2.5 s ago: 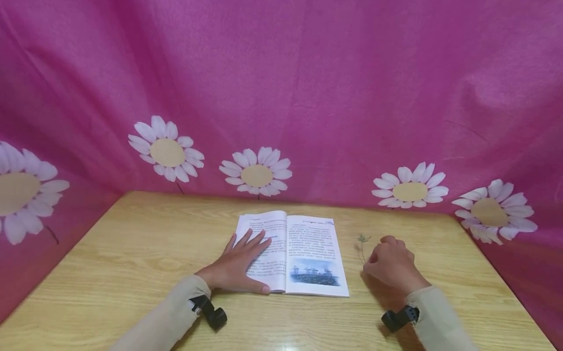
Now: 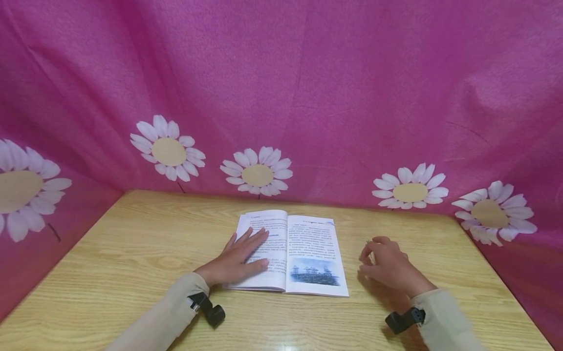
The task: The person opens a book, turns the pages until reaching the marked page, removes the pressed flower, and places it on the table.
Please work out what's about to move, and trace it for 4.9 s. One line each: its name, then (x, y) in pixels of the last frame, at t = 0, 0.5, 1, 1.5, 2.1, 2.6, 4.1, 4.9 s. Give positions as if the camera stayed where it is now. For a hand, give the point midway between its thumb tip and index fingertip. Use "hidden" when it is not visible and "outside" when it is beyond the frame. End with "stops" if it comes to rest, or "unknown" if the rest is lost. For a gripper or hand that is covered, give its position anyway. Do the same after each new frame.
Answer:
red paperback book: (287, 253) (287, 252) (288, 250) (289, 249) (294, 249) (304, 250) (314, 250) (314, 252)
left hand: (272, 244) (258, 225) (251, 219) (253, 221) (264, 224) (285, 219) (310, 248) (313, 252)
right hand: (362, 261) (349, 263) (343, 260) (342, 260) (344, 265) (344, 266) (351, 269) (343, 244)

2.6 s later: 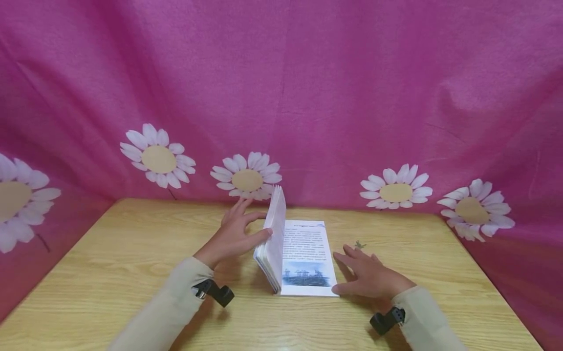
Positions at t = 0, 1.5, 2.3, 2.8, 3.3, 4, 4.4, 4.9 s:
red paperback book: (294, 252) (304, 251) (305, 254) (305, 255) (304, 256) (300, 258) stops
left hand: (275, 221) (300, 250) (303, 254) (303, 255) (303, 258) (297, 261) stops
right hand: (334, 266) (341, 269) (333, 245) (311, 256) (310, 260) (309, 264) stops

